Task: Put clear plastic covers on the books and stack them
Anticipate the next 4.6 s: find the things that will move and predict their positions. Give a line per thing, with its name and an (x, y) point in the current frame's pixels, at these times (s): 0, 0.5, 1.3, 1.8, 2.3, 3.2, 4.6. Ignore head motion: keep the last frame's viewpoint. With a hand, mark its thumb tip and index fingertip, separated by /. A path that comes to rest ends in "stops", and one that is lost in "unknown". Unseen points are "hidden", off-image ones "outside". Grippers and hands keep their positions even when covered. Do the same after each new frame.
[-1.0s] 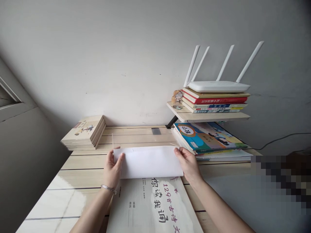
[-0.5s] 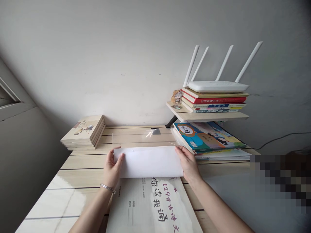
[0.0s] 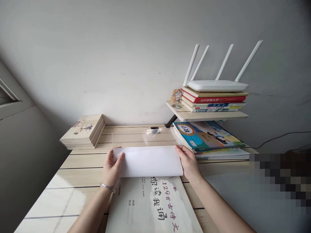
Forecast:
green and white paperback book: (151, 190) (150, 189) (149, 185) (150, 184) (150, 183) (149, 182) (149, 180)
left hand: (123, 153)/(120, 149) (122, 152)/(120, 151) (120, 153)/(121, 151) (121, 152)/(121, 154) (120, 152)/(118, 160) (123, 154)/(123, 151) (124, 154)/(123, 152)
right hand: (175, 147)/(176, 151) (176, 148)/(176, 154) (175, 150)/(178, 158) (175, 150)/(179, 158) (175, 151)/(177, 157) (174, 151)/(174, 156) (174, 152)/(173, 156)

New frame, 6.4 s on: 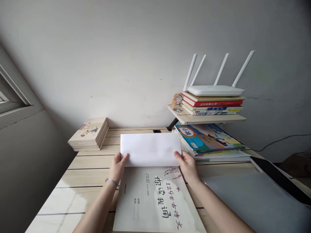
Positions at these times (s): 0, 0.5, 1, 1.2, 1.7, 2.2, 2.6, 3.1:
green and white paperback book: (153, 182) (156, 195) (158, 197) (155, 193) (152, 194) (145, 171) (147, 164) (150, 164)
clear plastic book cover: (151, 149) (156, 165) (158, 195) (155, 192) (152, 192) (145, 169) (145, 164) (148, 164)
left hand: (129, 153)/(129, 154) (126, 170)/(126, 166) (129, 196)/(138, 195) (162, 227)/(164, 197) (139, 173)/(142, 164) (133, 157)/(130, 155) (127, 156)/(125, 152) (133, 155)/(132, 155)
right hand: (174, 153)/(173, 154) (182, 172)/(177, 167) (189, 194)/(177, 196) (163, 222)/(153, 193) (177, 231)/(165, 202) (168, 156)/(162, 155) (159, 154)/(160, 158) unknown

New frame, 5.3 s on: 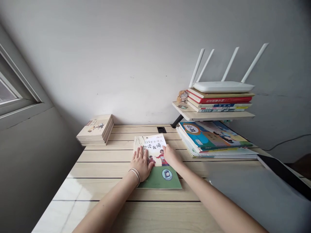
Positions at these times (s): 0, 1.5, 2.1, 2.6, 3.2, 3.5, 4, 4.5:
green and white paperback book: (155, 161) (154, 161) (154, 160) (156, 161) (154, 161) (154, 161) (154, 160) (147, 152)
clear plastic book cover: (154, 161) (153, 160) (153, 160) (155, 161) (153, 161) (153, 161) (153, 160) (145, 151)
left hand: (154, 161)/(147, 149) (145, 160)/(140, 150) stops

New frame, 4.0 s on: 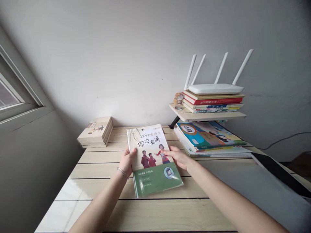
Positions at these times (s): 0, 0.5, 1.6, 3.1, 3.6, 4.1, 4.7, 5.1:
green and white paperback book: (152, 160) (145, 152) (153, 170) hidden (152, 170) stops
clear plastic book cover: (151, 160) (144, 151) (147, 143) (146, 144) (149, 143) stops
left hand: (138, 148)/(138, 146) (120, 150)/(117, 146) (132, 149)/(132, 150) (127, 141)/(122, 137) (130, 159)/(131, 158) (135, 179)/(138, 179) (135, 194)/(141, 182) (134, 188)/(140, 182)
right hand: (161, 150)/(159, 150) (149, 157)/(146, 157) (157, 132)/(156, 134) unknown

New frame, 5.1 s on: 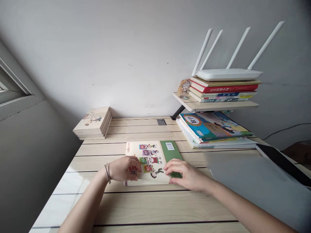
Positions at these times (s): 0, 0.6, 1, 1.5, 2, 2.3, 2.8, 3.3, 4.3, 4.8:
left hand: (136, 181)/(141, 175) (137, 184)/(141, 173) (136, 179)/(141, 174) (137, 182)/(141, 173) (137, 183)/(142, 173) (137, 172)/(141, 175) (137, 160)/(136, 161) (124, 156)/(128, 158) (126, 151)/(126, 157) (127, 150)/(122, 158)
right hand: (168, 181)/(166, 178) (172, 184)/(170, 179) (173, 177)/(171, 179) (162, 183)/(160, 179) (161, 175)/(162, 178) (160, 176)/(159, 176) (157, 161)/(159, 166) (158, 156)/(161, 160) (184, 160)/(178, 161) (183, 143)/(176, 143)

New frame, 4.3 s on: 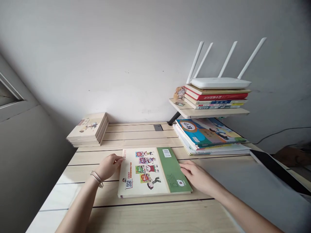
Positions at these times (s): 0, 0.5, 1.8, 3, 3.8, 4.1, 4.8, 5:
clear plastic book cover: (148, 141) (148, 141) (148, 141) (148, 141) (148, 141) (148, 141) (146, 136) (145, 135)
left hand: (122, 159)/(122, 166) (124, 158)/(118, 167) (122, 159)/(119, 167) (119, 163)/(122, 167) (128, 150)/(129, 152) (129, 158)/(128, 154) (129, 134)/(128, 131) (128, 135)/(130, 133)
right hand: (181, 168)/(175, 169) (179, 151)/(173, 150) (179, 167)/(176, 168) (150, 163)/(150, 168) (146, 139)/(148, 142) (148, 150)/(151, 153) (141, 153)/(143, 157) (141, 152)/(144, 155)

